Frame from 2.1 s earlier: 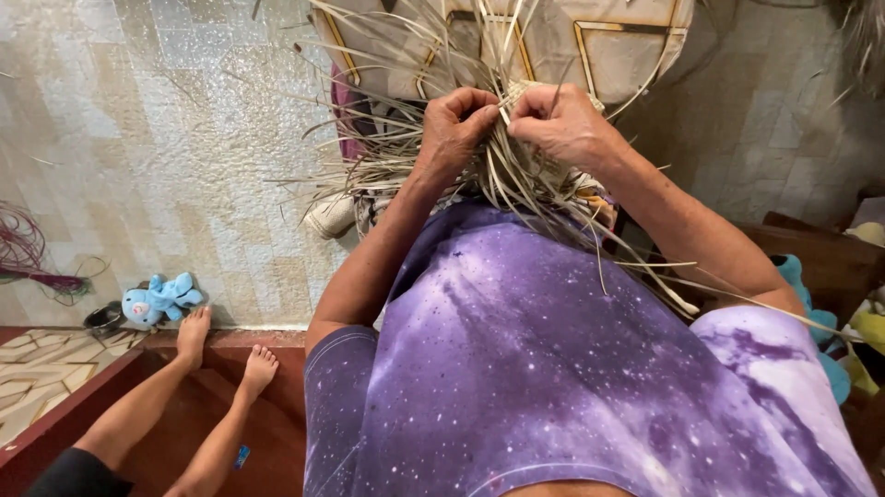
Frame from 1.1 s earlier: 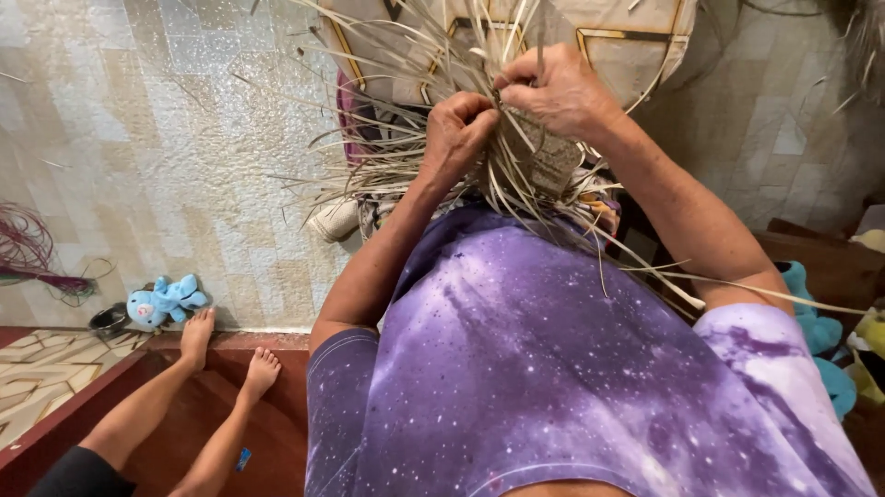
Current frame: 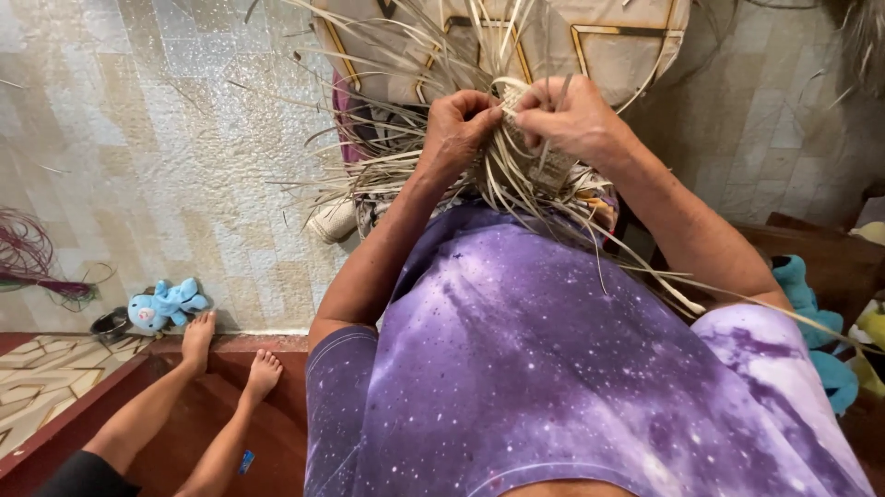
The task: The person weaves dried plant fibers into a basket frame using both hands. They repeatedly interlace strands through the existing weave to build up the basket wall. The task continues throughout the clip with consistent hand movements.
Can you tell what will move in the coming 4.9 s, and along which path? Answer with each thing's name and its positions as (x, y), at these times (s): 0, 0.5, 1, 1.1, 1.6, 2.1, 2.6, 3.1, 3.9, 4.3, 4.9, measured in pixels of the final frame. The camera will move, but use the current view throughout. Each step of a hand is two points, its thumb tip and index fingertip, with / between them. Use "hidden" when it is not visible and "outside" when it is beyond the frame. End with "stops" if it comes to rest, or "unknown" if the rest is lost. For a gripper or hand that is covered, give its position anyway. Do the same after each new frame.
partly woven straw basket with loose strands: (527, 149) (528, 141) (526, 142) (525, 142) (524, 141) (528, 146) (525, 127) (523, 126) (526, 124) (529, 147) (529, 141)
left hand: (501, 111)/(500, 115) (494, 114)/(488, 125) (490, 111)/(492, 117) (494, 107)/(487, 120) (496, 113)/(490, 124) (504, 107)/(500, 117) (499, 99)/(473, 116) (468, 94)/(467, 108) (506, 108)/(504, 107) (500, 105)/(495, 98) (497, 97)/(495, 106)
right hand: (521, 119)/(518, 123) (499, 60)/(494, 63) (506, 95)/(494, 92) (492, 97)/(496, 95) (490, 84)/(496, 84) (624, 102)/(541, 151) (507, 151)/(525, 166) (509, 151)/(526, 168) (514, 152)/(526, 167) (516, 93)/(499, 86) (507, 96)/(516, 94)

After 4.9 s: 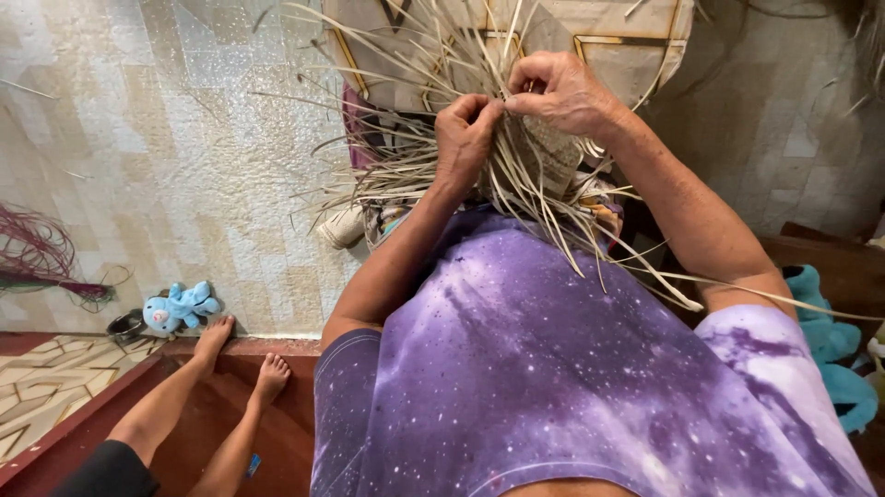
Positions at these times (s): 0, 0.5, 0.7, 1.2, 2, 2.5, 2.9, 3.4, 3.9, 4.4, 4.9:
left hand: (500, 104)/(498, 112) (479, 91)/(492, 106) (498, 141)/(495, 158) (493, 108)/(480, 108) (479, 131)/(478, 136) (488, 119)/(491, 112) (495, 110)/(495, 128) (496, 104)/(496, 131) (498, 110)/(500, 114) (497, 112)/(501, 112) (498, 116)/(496, 125)
right hand: (509, 102)/(517, 100) (509, 74)/(498, 51) (524, 110)/(531, 127) (520, 131)/(534, 146) (490, 104)/(489, 101) (489, 97)/(499, 96) (497, 85)/(505, 94) (502, 114)/(508, 127) (519, 131)/(525, 151) (508, 119)/(509, 124) (502, 85)/(496, 88)

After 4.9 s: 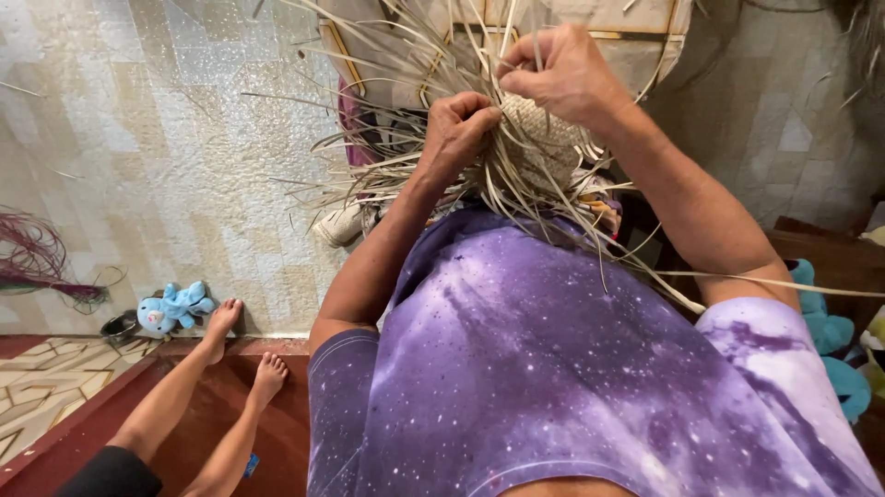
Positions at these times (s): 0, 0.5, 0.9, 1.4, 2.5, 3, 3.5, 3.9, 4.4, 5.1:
partly woven straw basket with loose strands: (530, 141) (523, 151) (519, 145) (530, 142) (530, 150) (521, 144) (531, 120) (528, 127) (513, 137) (510, 151)
left hand: (497, 115)/(496, 123) (502, 105)/(501, 117) (500, 108)/(496, 117) (493, 120)/(485, 125) (507, 99)/(494, 124) (502, 108)/(491, 125) (513, 115)/(491, 130) (494, 135)/(485, 149) (488, 142)/(471, 116) (494, 121)/(485, 119)
right hand: (502, 84)/(496, 86) (507, 126)/(502, 134) (525, 132)/(538, 128) (508, 80)/(487, 68) (512, 115)/(514, 114) (512, 127)/(529, 156) (504, 155)/(506, 163) (503, 167)/(508, 173) (516, 123)/(517, 106) (500, 116)/(479, 87)

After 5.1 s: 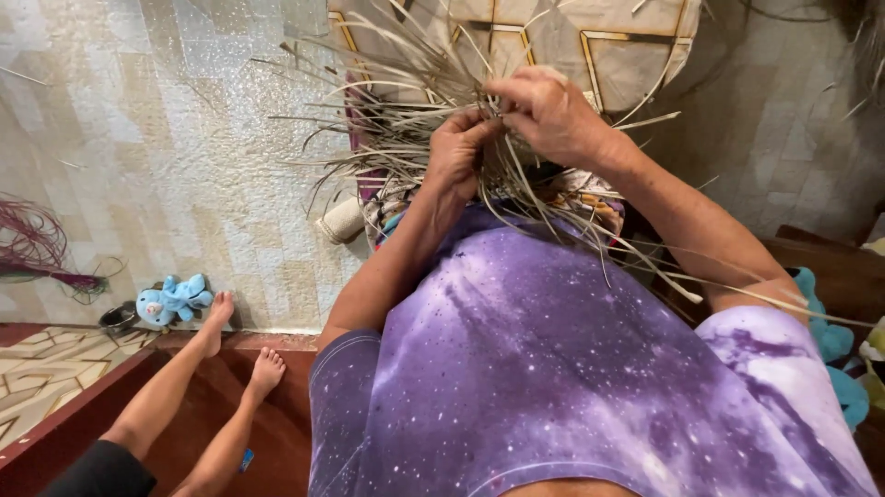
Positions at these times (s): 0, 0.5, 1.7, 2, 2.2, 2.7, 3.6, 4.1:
partly woven straw basket with loose strands: (516, 149) (514, 148) (523, 170) (511, 123) (508, 122) (504, 123) (504, 154) (504, 153)
left hand: (501, 119)/(491, 117) (500, 122)/(479, 109) (490, 104)/(494, 123) (478, 95)/(482, 135) (485, 124)/(477, 119) (484, 128)/(478, 123) (482, 131)/(475, 144) (491, 125)/(484, 129)
right hand: (507, 114)/(486, 84) (505, 105)/(491, 109) (475, 162)/(456, 150) (493, 141)/(525, 153) (507, 143)/(514, 142) (503, 140)/(509, 141) (478, 118)/(474, 117) (473, 119)/(475, 123)

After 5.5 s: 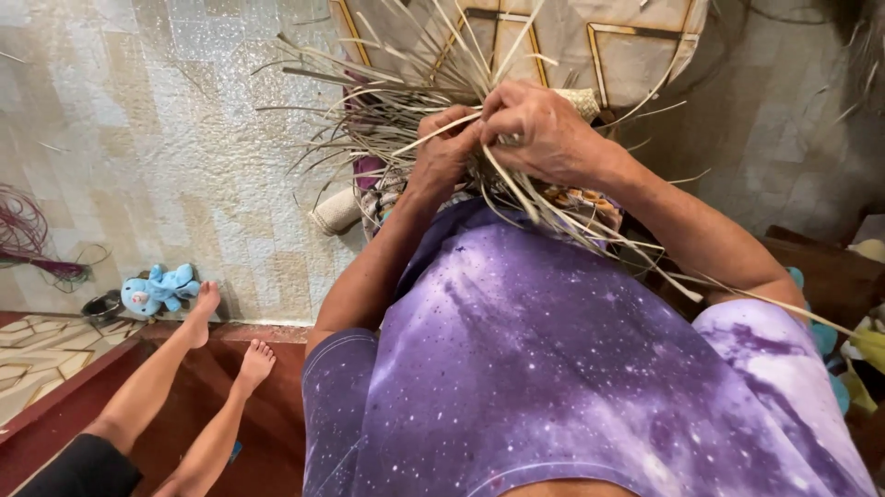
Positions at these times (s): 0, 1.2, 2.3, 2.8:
partly woven straw basket with loose strands: (506, 155) (509, 124) (509, 146) (508, 148)
right hand: (487, 149)/(489, 148) (505, 141)/(504, 136) (492, 89)/(481, 98) (490, 114)/(499, 121)

